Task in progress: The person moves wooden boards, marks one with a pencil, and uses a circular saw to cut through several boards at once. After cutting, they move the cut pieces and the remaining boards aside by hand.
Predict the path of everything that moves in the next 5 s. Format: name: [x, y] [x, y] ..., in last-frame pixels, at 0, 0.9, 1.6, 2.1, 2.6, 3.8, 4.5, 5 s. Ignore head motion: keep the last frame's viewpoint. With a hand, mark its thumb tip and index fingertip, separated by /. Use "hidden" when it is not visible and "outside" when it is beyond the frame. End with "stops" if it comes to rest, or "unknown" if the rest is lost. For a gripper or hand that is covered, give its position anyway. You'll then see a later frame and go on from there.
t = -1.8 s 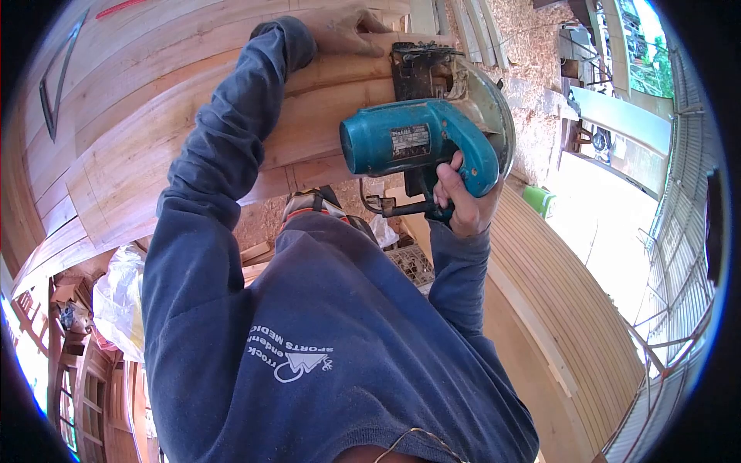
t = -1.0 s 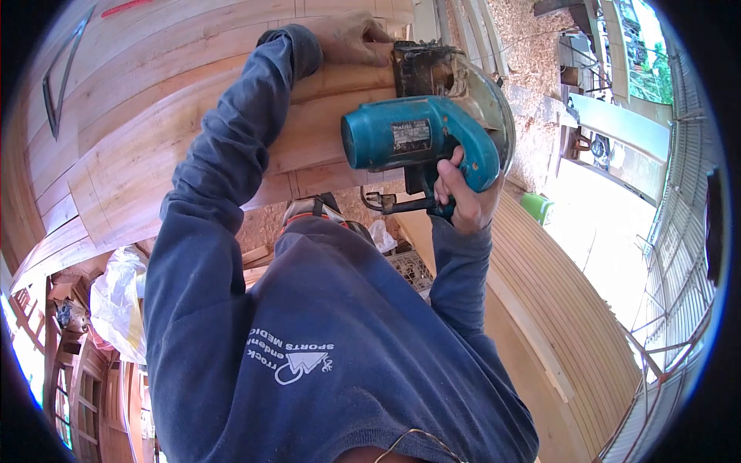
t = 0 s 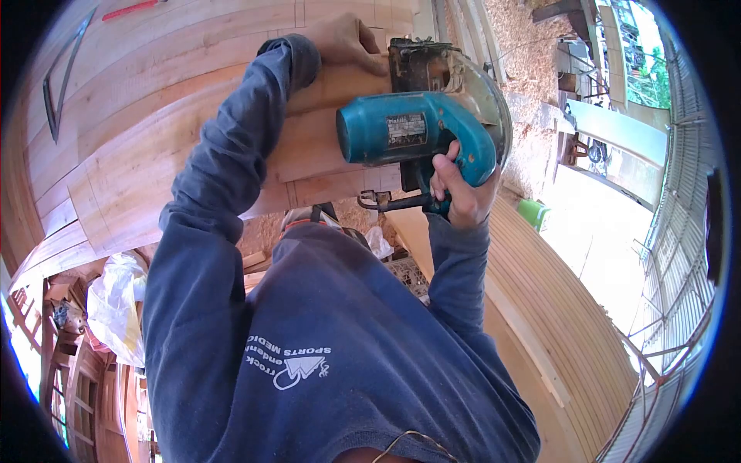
teal circular saw: [433, 125] [435, 123] [432, 113] [480, 228] outside outside stops
wooden board with long dark streak: [272, 141] [272, 148] [273, 165] [282, 157] [196, 150] [182, 117] [205, 99] [206, 149]
left hand: [381, 69]/[372, 58] [377, 81]/[371, 66] [381, 85]/[375, 81] [386, 82]/[376, 77] [322, 55]/[322, 53] [333, 30]/[332, 33] [69, 174]/[60, 169] [86, 247]/[100, 234]
right hand: [439, 157]/[450, 156] [440, 157]/[451, 155] [441, 150]/[452, 149] [495, 260]/[502, 245] outside outside [399, 47]/[392, 42] [422, 43]/[427, 48]

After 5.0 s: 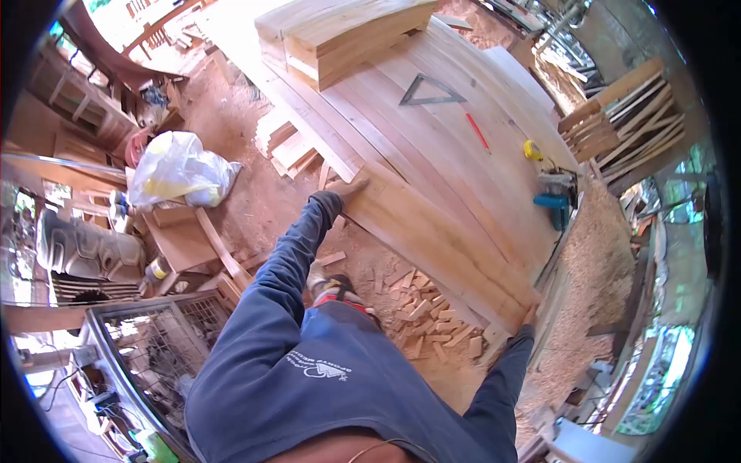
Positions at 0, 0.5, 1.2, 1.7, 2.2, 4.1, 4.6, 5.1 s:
wooden board with long dark streak: [440, 249] [350, 203] [223, 19] outside outside hidden [318, 13] outside
left hand: [367, 181]/[354, 184] [257, 162]/[272, 170] [157, 139]/[163, 138] [166, 78]/[173, 80] [274, 23]/[274, 26] unknown
right hand: [536, 301]/[533, 306] [523, 254]/[522, 267] outside outside outside unknown

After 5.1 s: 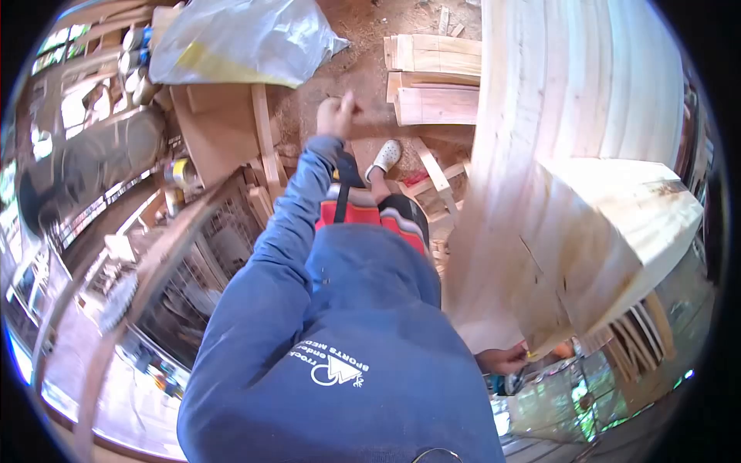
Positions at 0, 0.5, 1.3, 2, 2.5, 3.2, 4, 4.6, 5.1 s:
wooden board with dark knots: [440, 105] [440, 105] [382, 165] [347, 317] [383, 377] [422, 373] [442, 382] [450, 399] [459, 391]
left hand: [353, 95]/[357, 109] [376, 85]/[374, 85] [401, 124]/[405, 140] [351, 247]/[346, 236] [357, 302]/[351, 287] [403, 341]/[401, 332] [428, 419]/[426, 416] [454, 397]/[459, 393] [457, 397]/[460, 392]
right hand: [524, 351]/[524, 348] [429, 116]/[420, 119] [376, 210]/[369, 224] [360, 372]/[378, 371] [363, 411]/[368, 414] [401, 423]/[404, 417] [439, 403]/[439, 395] [475, 409]/[481, 410] [498, 383]/[503, 380]

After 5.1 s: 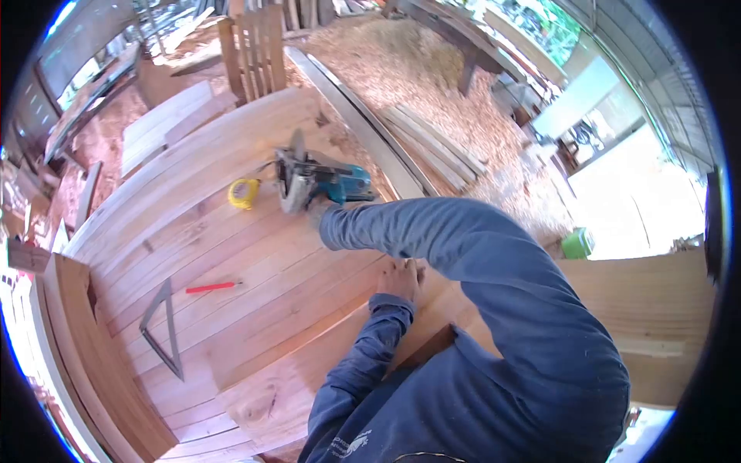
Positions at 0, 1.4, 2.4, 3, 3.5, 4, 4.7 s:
teal circular saw: [317, 181] [531, 323] [485, 316] stops
wooden board with dark knots: [347, 359] [382, 311] [347, 336] [348, 342] [345, 344] [343, 349] [345, 353]
left hand: [419, 272]/[409, 266] [407, 250]/[394, 248] [439, 272]/[420, 238] [446, 288]/[431, 243] [447, 291]/[419, 248] [454, 298]/[423, 253] [457, 292]/[428, 260]
right hand: [324, 221]/[313, 214] [539, 335]/[540, 331] [498, 336]/[499, 331] stops

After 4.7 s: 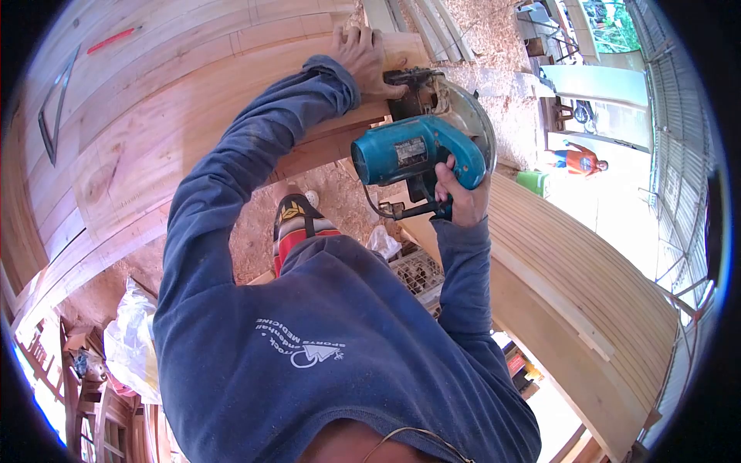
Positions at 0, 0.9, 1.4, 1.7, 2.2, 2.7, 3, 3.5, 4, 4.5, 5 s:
wooden board with dark knots: [220, 130] [218, 128] [229, 123] [229, 128] [230, 136] [235, 137] [236, 140] [238, 146] [237, 149] [240, 157] [244, 163]
left hand: [400, 91]/[374, 33] [403, 85]/[376, 37] [403, 85]/[375, 43] [405, 85]/[378, 49] [407, 86]/[379, 56] [407, 85]/[380, 55] [408, 87]/[379, 59] [408, 85]/[377, 70] [402, 88]/[379, 73] [395, 90]/[383, 76] [378, 89]/[367, 78]

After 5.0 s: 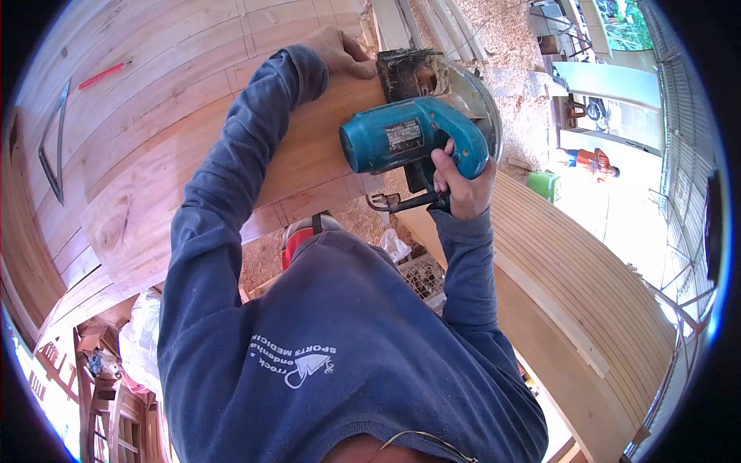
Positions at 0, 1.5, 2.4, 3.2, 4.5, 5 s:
teal circular saw: [428, 125] [424, 134] [436, 132] [511, 38] outside outside
wooden board with dark knots: [232, 153] [238, 177] [242, 191] [234, 183] [222, 185] [220, 186]
left hand: [371, 73]/[361, 63] [379, 91]/[368, 84] [372, 93]/[367, 90] [349, 90]/[344, 86] [329, 92]/[333, 83] [249, 141]/[253, 117]
right hand: [437, 152]/[446, 154] [437, 151]/[446, 154] [437, 149]/[441, 130] [532, 67]/[543, 66] outside [422, 57]/[422, 48]

